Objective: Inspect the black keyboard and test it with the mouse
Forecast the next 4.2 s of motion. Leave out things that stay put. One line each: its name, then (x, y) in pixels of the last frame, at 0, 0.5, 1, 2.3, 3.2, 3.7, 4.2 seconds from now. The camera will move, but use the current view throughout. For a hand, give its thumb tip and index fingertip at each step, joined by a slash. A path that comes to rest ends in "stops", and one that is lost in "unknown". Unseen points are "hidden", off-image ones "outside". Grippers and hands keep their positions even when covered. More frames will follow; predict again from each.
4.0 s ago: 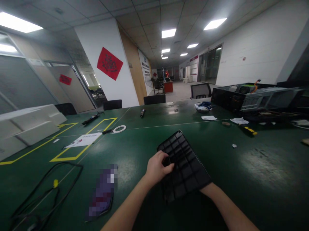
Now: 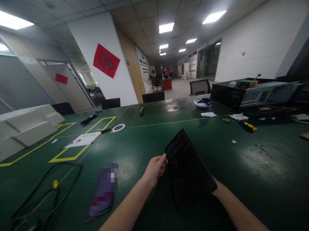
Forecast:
black keyboard-like grid tray: (190, 169) hidden hidden (174, 152) (125, 144) stops
black computer mouse: hidden hidden hidden hidden (236, 158) (257, 171) hidden
left hand: (166, 155)/(167, 162) (175, 164)/(173, 164) (174, 163)/(173, 167) (163, 156)/(161, 151) (96, 156)/(98, 150) (97, 160)/(95, 156) (100, 158)/(95, 163)

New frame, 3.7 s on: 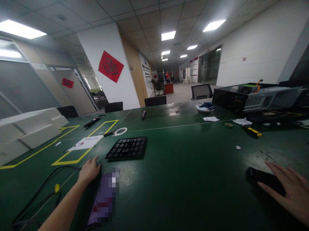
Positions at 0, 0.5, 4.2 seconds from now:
black keyboard-like grid tray: (127, 148) (127, 148) (198, 177)
left hand: (99, 164)/(97, 160) (102, 162)/(97, 167) (182, 170)/(180, 174)

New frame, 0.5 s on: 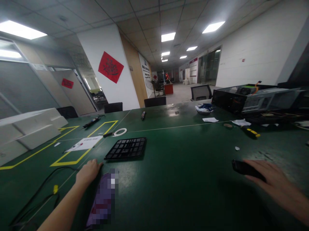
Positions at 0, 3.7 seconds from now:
black keyboard-like grid tray: (127, 148) (198, 178)
left hand: (101, 163)/(96, 168) (181, 171)/(180, 175)

